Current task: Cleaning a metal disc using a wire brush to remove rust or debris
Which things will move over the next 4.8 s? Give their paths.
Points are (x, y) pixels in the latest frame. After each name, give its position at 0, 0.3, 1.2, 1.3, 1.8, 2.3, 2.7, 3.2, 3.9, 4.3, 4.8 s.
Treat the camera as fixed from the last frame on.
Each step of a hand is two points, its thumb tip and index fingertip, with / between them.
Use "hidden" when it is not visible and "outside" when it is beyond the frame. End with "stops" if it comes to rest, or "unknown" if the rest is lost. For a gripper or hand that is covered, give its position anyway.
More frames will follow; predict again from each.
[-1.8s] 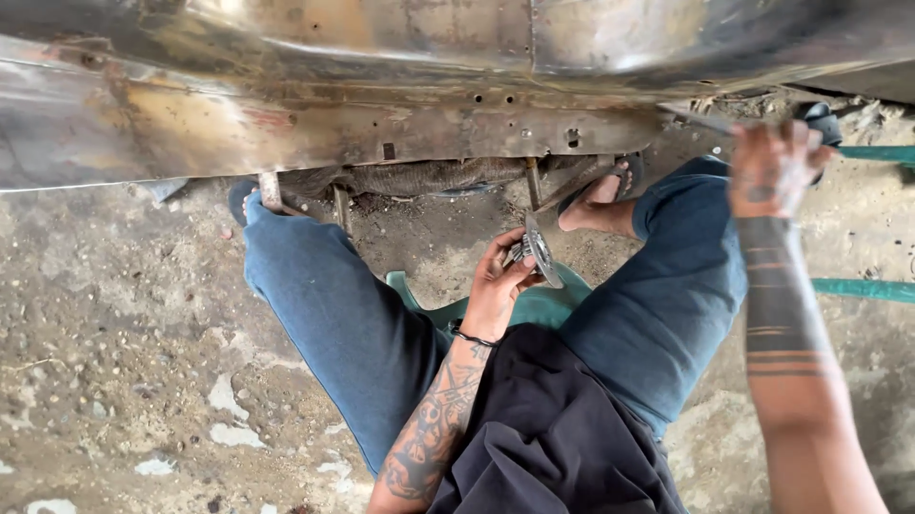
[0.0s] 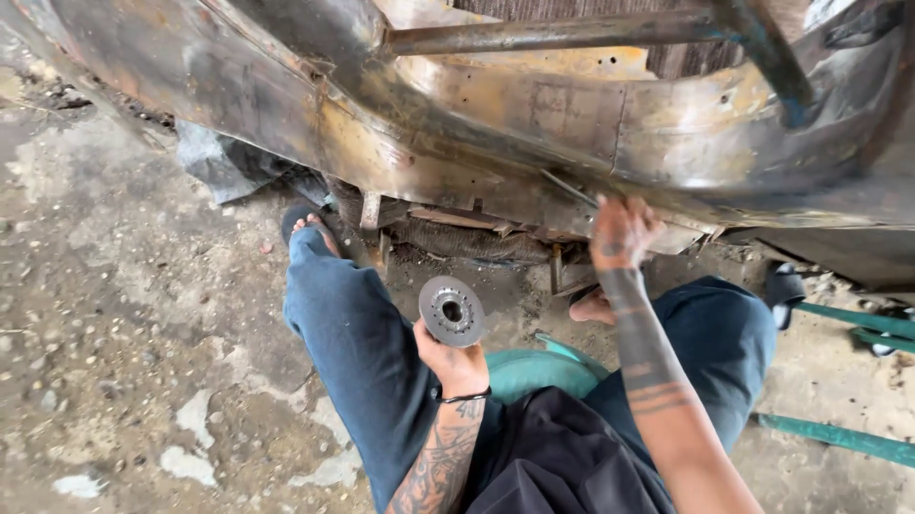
round metal disc: (452, 311) (449, 315) (524, 314) (521, 317) (506, 302) (504, 296) (513, 299) (517, 303) (511, 300) stops
wire brush: (575, 190) (401, 127) (529, 299) (538, 298) (526, 299) (529, 306) (543, 294) (541, 291) (542, 312) (545, 295) (543, 293)
left hand: (435, 308)/(436, 314) (426, 314)/(431, 315) (523, 281)/(528, 306) (521, 286)/(526, 309) (508, 281)/(513, 298) (494, 278)/(503, 294) (498, 278)/(509, 293) (505, 283)/(513, 304) (501, 282)/(508, 298) (496, 282)/(506, 287) (498, 278)/(508, 288)
right hand: (606, 206)/(601, 203) (434, 146)/(446, 158) (535, 321)/(538, 339) (558, 315)/(564, 342) (543, 323)/(549, 345) (548, 329)/(554, 346) (556, 322)/(562, 339) (551, 321)/(556, 342) (558, 332)/(568, 354) (554, 321)/(562, 340) (554, 320)/(560, 336)

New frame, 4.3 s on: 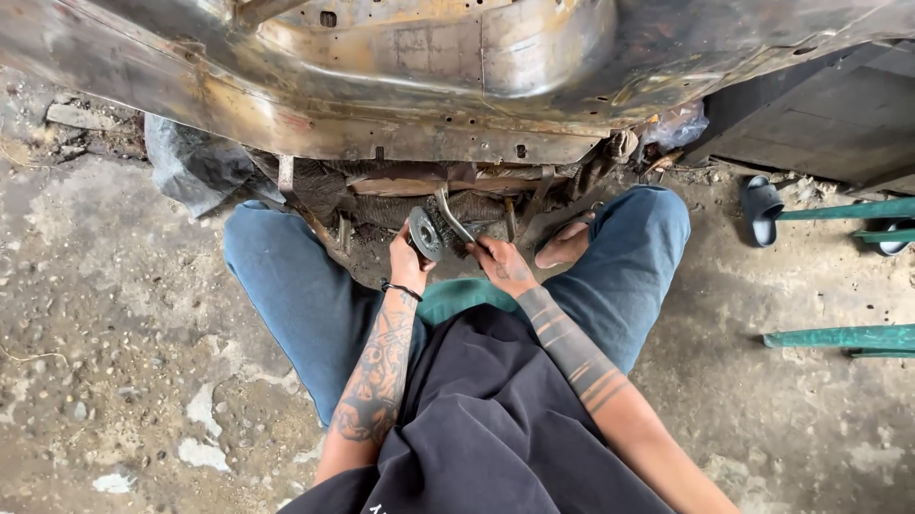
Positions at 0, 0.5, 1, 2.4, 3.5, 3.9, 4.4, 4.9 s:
round metal disc: (426, 234) (426, 234) (421, 234) (424, 233) (438, 247) (443, 248) (440, 248) (422, 236)
wire brush: (453, 223) (453, 222) (454, 221) (438, 240) (450, 224) (455, 219) (448, 225) (444, 231)
left hand: (410, 221)/(420, 224) (408, 216)/(424, 225) (404, 207)/(421, 234) (404, 204)/(420, 235) (430, 214)/(437, 240) (437, 225)/(441, 248) (430, 227)/(439, 244) (411, 217)/(421, 237)

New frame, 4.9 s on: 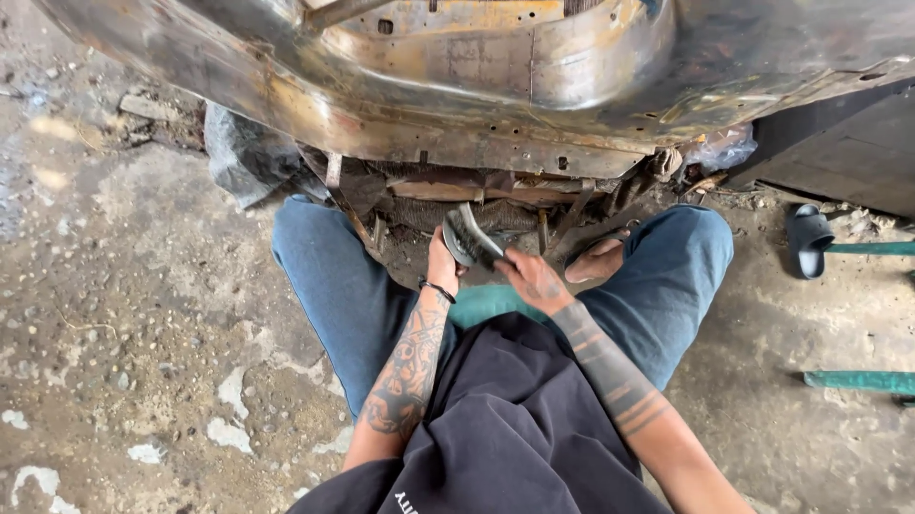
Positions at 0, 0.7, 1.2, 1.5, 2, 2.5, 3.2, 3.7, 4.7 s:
left hand: (447, 220)/(456, 240) (440, 218)/(453, 234) (449, 216)/(456, 240) (453, 219)/(462, 240) (463, 218)/(476, 235) (458, 220)/(473, 239) (444, 212)/(459, 228) (444, 213)/(457, 230) (445, 216)/(463, 219)

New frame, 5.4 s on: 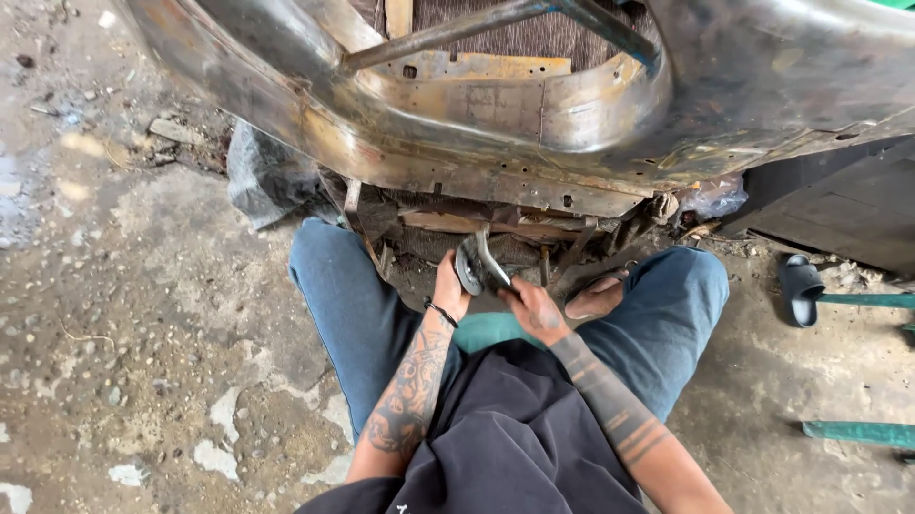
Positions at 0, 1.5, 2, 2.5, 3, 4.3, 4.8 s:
round metal disc: (469, 267) (466, 266) (460, 264) (476, 272) (443, 255) (451, 262) (479, 271)
wire brush: (490, 261) (491, 259) (480, 269) (494, 253) (476, 273) (477, 275) (495, 260)
left hand: (458, 250)/(471, 252) (457, 250)/(466, 255) (451, 246)/(464, 249) (468, 251)/(478, 255) (434, 238)/(443, 242) (444, 246)/(457, 251) (472, 255)/(485, 260)
right hand: (498, 292)/(510, 298) (496, 292)/(506, 290) (494, 299)/(506, 302) (498, 286)/(508, 295) (485, 298)/(500, 311) (486, 301)/(499, 315) (501, 291)/(507, 304)

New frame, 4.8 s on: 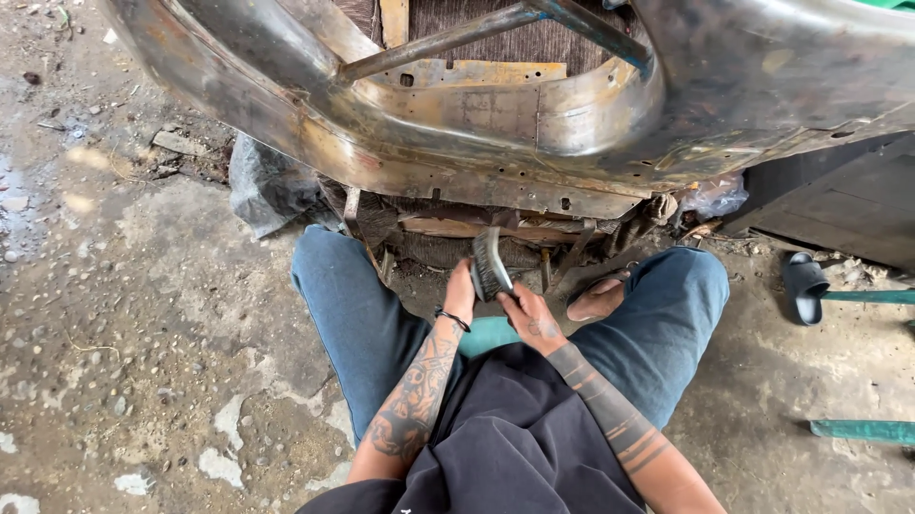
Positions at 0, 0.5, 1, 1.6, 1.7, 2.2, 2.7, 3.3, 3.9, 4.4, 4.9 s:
round metal disc: (479, 276) (484, 278) (470, 270) (471, 274) (488, 285) (473, 275) (455, 268) (461, 271) (468, 274) (460, 278) (469, 282)
wire brush: (495, 264) (502, 254) (493, 262) (492, 263) (510, 254) (490, 267) (478, 278) (485, 275) stops
left hand: (471, 260)/(484, 264) (479, 259)/(492, 268) (459, 252)/(470, 260) (459, 258)/(473, 267) (478, 266)/(490, 276) (466, 259)/(481, 264) (447, 258)/(458, 269) (450, 259)/(464, 266) (453, 261)/(463, 265) (451, 262)/(459, 266) (460, 265)/(468, 262)
right hand: (501, 295)/(507, 308) (502, 287)/(511, 298) (496, 293)/(506, 303) (495, 297)/(507, 301) (507, 287)/(517, 297) (494, 298)/(503, 306) stops

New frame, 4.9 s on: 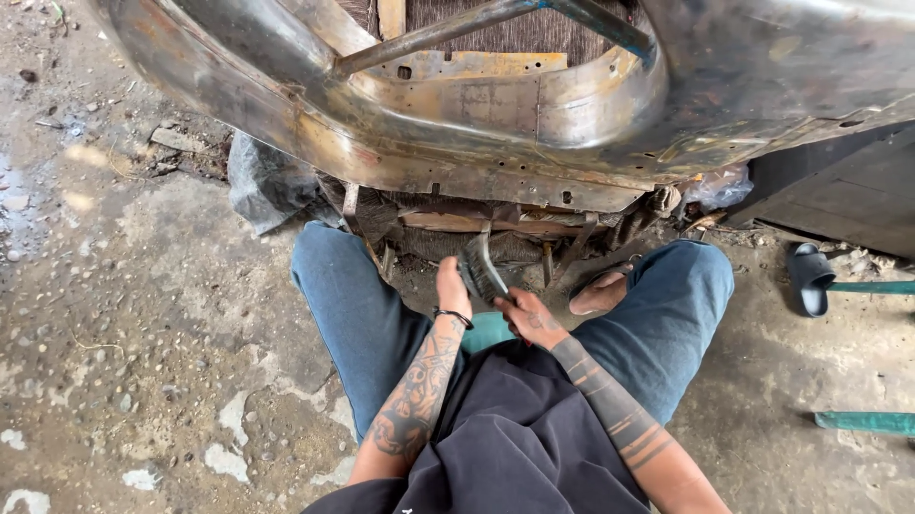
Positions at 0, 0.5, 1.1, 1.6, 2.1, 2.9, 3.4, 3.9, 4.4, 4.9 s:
round metal disc: (470, 274) (488, 274) (484, 276) (490, 277) (496, 278) (478, 278) (476, 277) (464, 269) (444, 266) (440, 272)
wire brush: (489, 267) (505, 255) (503, 257) (507, 255) (515, 250) (494, 252) (491, 251) (481, 265) (472, 276) (470, 281)
left hand: (461, 257)/(469, 254) (477, 261)/(485, 257) (477, 261)/(486, 259) (483, 265)/(489, 259) (488, 269)/(500, 266) (469, 263)/(480, 262) (471, 257)/(480, 261) (460, 248)/(474, 248) (431, 251)/(440, 254) (427, 255)/(440, 254)
right hand: (494, 298)/(508, 309) (508, 285)/(516, 298) (506, 289)/(517, 302) (508, 285)/(515, 301) (512, 282)/(519, 297) (503, 288)/(497, 279) (500, 288)/(494, 284) (496, 296)/(503, 312) (487, 302)/(501, 316) (483, 308)/(492, 318)

